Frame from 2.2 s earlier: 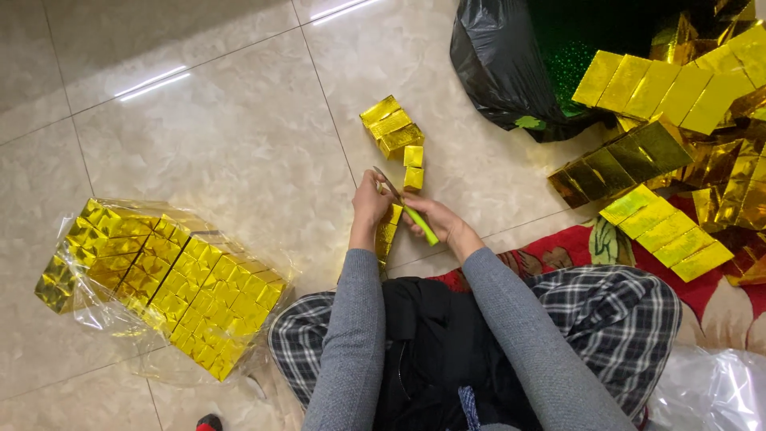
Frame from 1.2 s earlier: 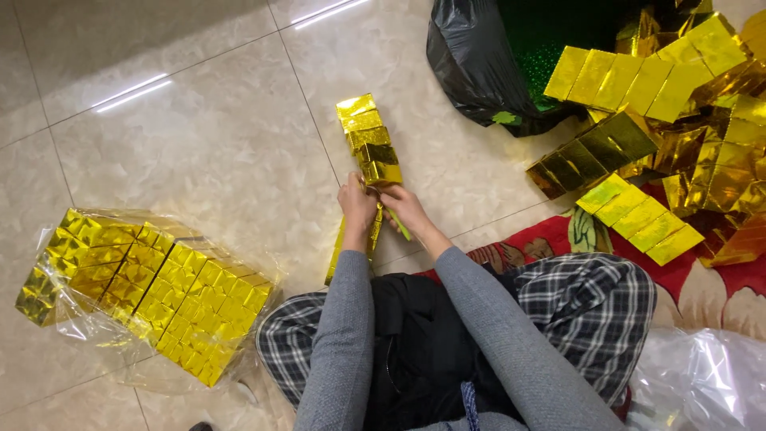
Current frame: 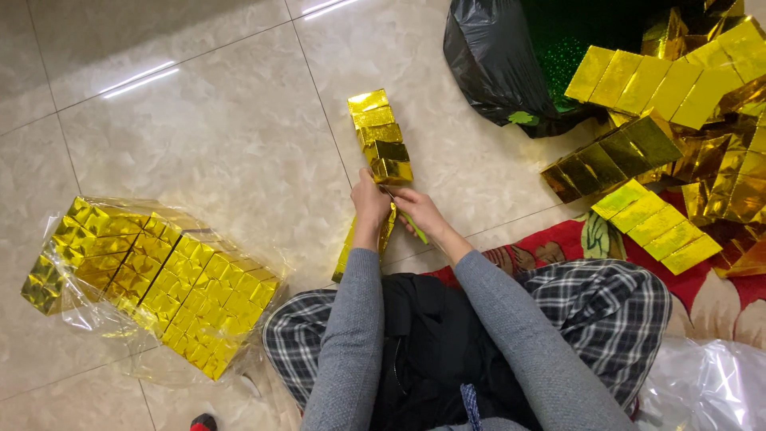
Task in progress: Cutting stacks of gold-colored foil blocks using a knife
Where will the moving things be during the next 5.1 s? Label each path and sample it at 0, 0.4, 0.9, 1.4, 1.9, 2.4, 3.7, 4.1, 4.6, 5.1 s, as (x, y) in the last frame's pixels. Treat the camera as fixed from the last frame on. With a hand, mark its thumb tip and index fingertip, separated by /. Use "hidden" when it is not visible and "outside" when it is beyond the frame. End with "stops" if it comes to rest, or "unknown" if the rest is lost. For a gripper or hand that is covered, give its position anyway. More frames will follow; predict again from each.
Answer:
knife with green handle: (408, 219) (410, 215) (433, 228) (454, 238) (463, 208) (435, 198) (471, 167) (463, 232) (459, 250) (471, 221)
strip of gold foil blocks: (381, 138) (381, 138) (391, 156) (389, 157) (389, 157) (389, 157) (422, 142) stops
strip of gold foil blocks: (359, 242) (359, 242) (359, 242) (359, 242) (359, 242) (355, 241) (388, 230) (395, 230) stops
left hand: (385, 191)/(373, 177) (373, 191)/(371, 182) (372, 193)/(372, 186) (370, 176)/(361, 174) (404, 203)/(377, 176) (408, 201)/(380, 179) (444, 222)/(443, 189) (440, 254)/(453, 234) (438, 270)/(447, 259) (429, 257)/(422, 234)
right hand: (393, 197)/(390, 188) (399, 200)/(397, 190) (424, 217)/(418, 209) (460, 244)/(454, 230) (445, 214)/(448, 206) (417, 202)/(418, 195) (472, 179)/(472, 156) (439, 247)/(443, 217) (435, 267)/(438, 238) (445, 227)/(457, 208)

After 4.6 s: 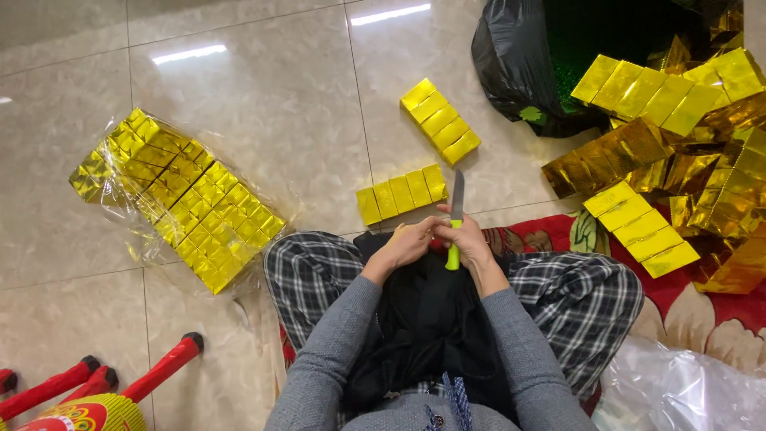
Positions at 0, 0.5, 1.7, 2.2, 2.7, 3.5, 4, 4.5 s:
knife with green handle: (456, 220) (471, 198) (474, 179) (470, 183) (447, 174) (396, 196) (438, 199) (457, 175)
strip of gold foil blocks: (402, 194) (402, 194) (401, 193) (403, 194) (391, 200) (371, 206) (379, 210) (416, 192)
left hand: (434, 232)/(444, 225) (427, 219)/(425, 200) (394, 200)/(388, 192) (388, 199)/(381, 199) (368, 205)/(358, 207) (338, 209)/(333, 208) (345, 213)/(335, 210) (403, 200)/(381, 198)
right hand: (431, 231)/(439, 208) (447, 199)/(461, 185) (458, 177)/(465, 164) (452, 180)/(461, 174) (428, 187)/(437, 176) (397, 196)/(393, 185) (415, 198)/(422, 197) (455, 180)/(458, 173)

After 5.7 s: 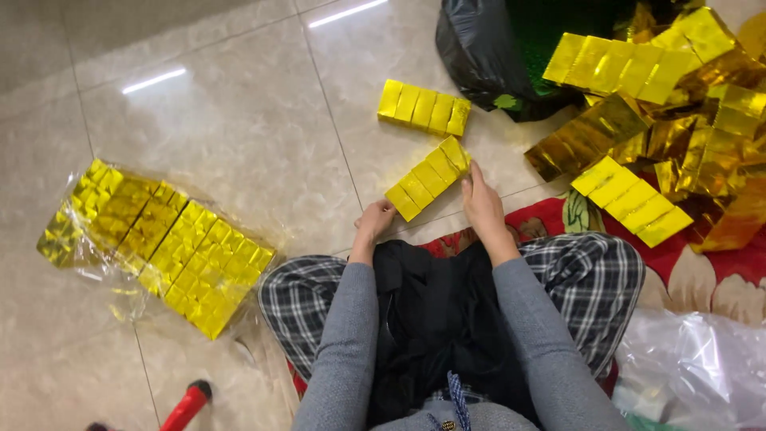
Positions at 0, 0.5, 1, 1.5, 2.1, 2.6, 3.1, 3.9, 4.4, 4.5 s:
knife with green handle: (468, 171) (430, 225) (408, 221) (405, 213) (496, 159) (482, 186) (637, 193) (412, 118) (451, 189) (450, 197)
strip of gold foil blocks: (424, 109) (424, 109) (424, 109) (424, 109) (424, 109) (424, 109) (424, 109) (422, 118) (428, 187) (428, 190)
strip of gold foil blocks: (427, 178) (433, 173) (432, 173) (434, 171) (437, 174) (413, 183) (663, 95) (692, 130) stops
left hand: (397, 208)/(396, 209) (396, 207)/(394, 211) (393, 208)/(397, 206) (393, 210)/(397, 208) (395, 188)/(389, 190) (383, 204)/(368, 190) (390, 189)/(371, 178) (381, 177)/(380, 165) (420, 206)/(434, 196) (431, 216)/(447, 209)
right hand: (465, 183)/(470, 163) (426, 229)/(421, 209) (409, 230)/(414, 229) (408, 223)/(413, 224) (477, 171)/(487, 170) (460, 190)/(469, 187) (619, 168)/(608, 171) (415, 124)/(408, 109) (428, 202)/(435, 178) (429, 216)/(437, 189)

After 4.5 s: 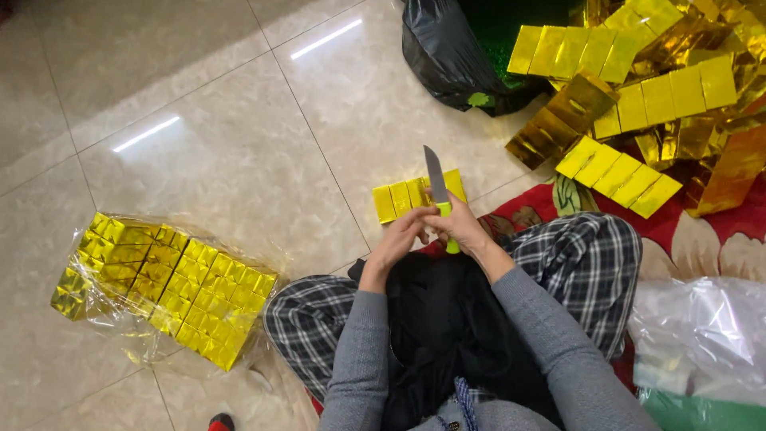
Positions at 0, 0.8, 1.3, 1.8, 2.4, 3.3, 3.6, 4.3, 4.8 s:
knife with green handle: (440, 200) (499, 176) (479, 176) (425, 213) (417, 223) (480, 156) (475, 170) (620, 146) (576, 143)
strip of gold foil blocks: (418, 196) (419, 196) (419, 200) (432, 177) (431, 176) (435, 178) (428, 191) (641, 91) (641, 91)
left hand: (423, 221)/(439, 212) (385, 206)/(375, 203) (385, 209)/(378, 215) (402, 211)/(400, 212) (400, 214)/(403, 212) (388, 203)/(388, 200) (377, 202)/(368, 201) (342, 193)/(325, 189) (232, 307)/(190, 315)
right hand: (423, 221)/(427, 195) (473, 178)/(488, 171) (464, 190)/(474, 177) (420, 218)/(417, 197) (416, 230)/(426, 230) (469, 165)/(480, 155) (455, 178)/(467, 181) (603, 127)/(590, 138) (554, 140)/(555, 145)

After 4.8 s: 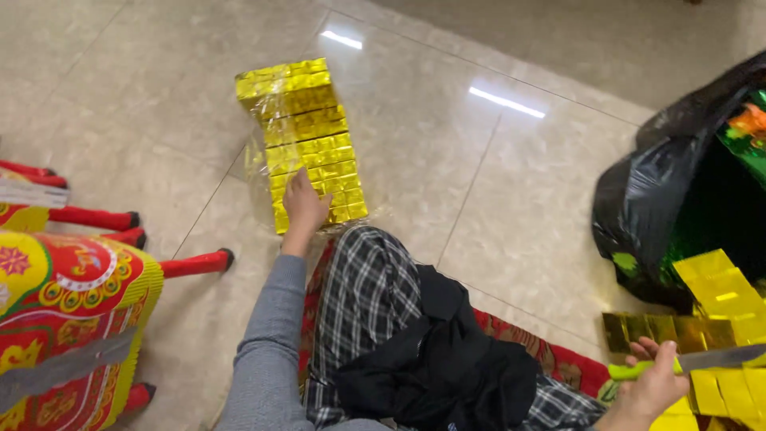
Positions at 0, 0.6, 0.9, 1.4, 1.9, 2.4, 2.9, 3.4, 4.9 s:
knife with green handle: (685, 363) (657, 338) (656, 340) (650, 338) (580, 301) (527, 277) (519, 294) stops
strip of gold foil blocks: (323, 215) (326, 204) (337, 197) (350, 185) (484, 199) (508, 238) (516, 239) stops
strip of gold foil blocks: (321, 200) (322, 188) (332, 182) (346, 168) (503, 211) (526, 245) (538, 245) stops
left hand: (329, 194)/(301, 169) (331, 210)/(337, 186) (348, 205)/(353, 178) (353, 192)/(355, 159) (496, 218)/(477, 181) (504, 252)/(485, 231) (512, 253)/(492, 238) (513, 256)/(494, 239) (513, 269)/(495, 244)
right hand: (669, 343)/(664, 347) (642, 323)/(631, 327) (642, 324)/(635, 327) (634, 323)/(629, 325) (570, 307)/(572, 299) (522, 292)/(527, 275) (512, 301)/(514, 305) stops

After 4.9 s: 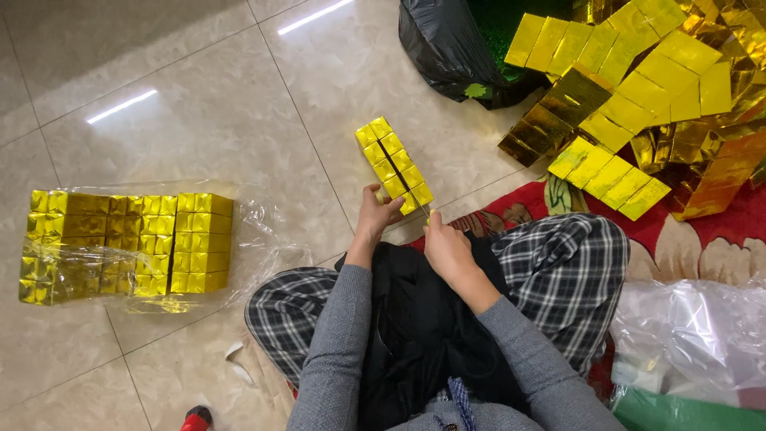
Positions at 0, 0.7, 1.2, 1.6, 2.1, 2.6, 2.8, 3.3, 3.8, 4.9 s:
knife with green handle: (426, 218) (427, 217) (429, 223) (423, 218) (454, 232) (479, 207) (449, 217) (439, 221) (433, 223) (448, 179)
strip of gold foil blocks: (385, 170) (385, 170) (385, 170) (384, 170) (384, 174) (362, 171) (382, 163) (383, 172) (384, 173) (387, 190)
left hand: (405, 195)/(378, 186) (407, 195)/(380, 186) (406, 195)/(381, 187) (407, 195)/(382, 185) (386, 174)/(405, 150) (405, 171)/(368, 150) (389, 168)/(352, 157) (409, 187)/(383, 189) (408, 186)/(384, 189) (375, 202)/(359, 196)
right hand: (427, 228)/(433, 226) (425, 228)/(434, 220) (432, 238)/(436, 233) (425, 226)/(428, 229) (458, 247)/(468, 247) (481, 228)/(479, 220) (454, 238)/(452, 226) (438, 232)/(442, 217) (432, 230)/(437, 230) (438, 195)/(446, 191)

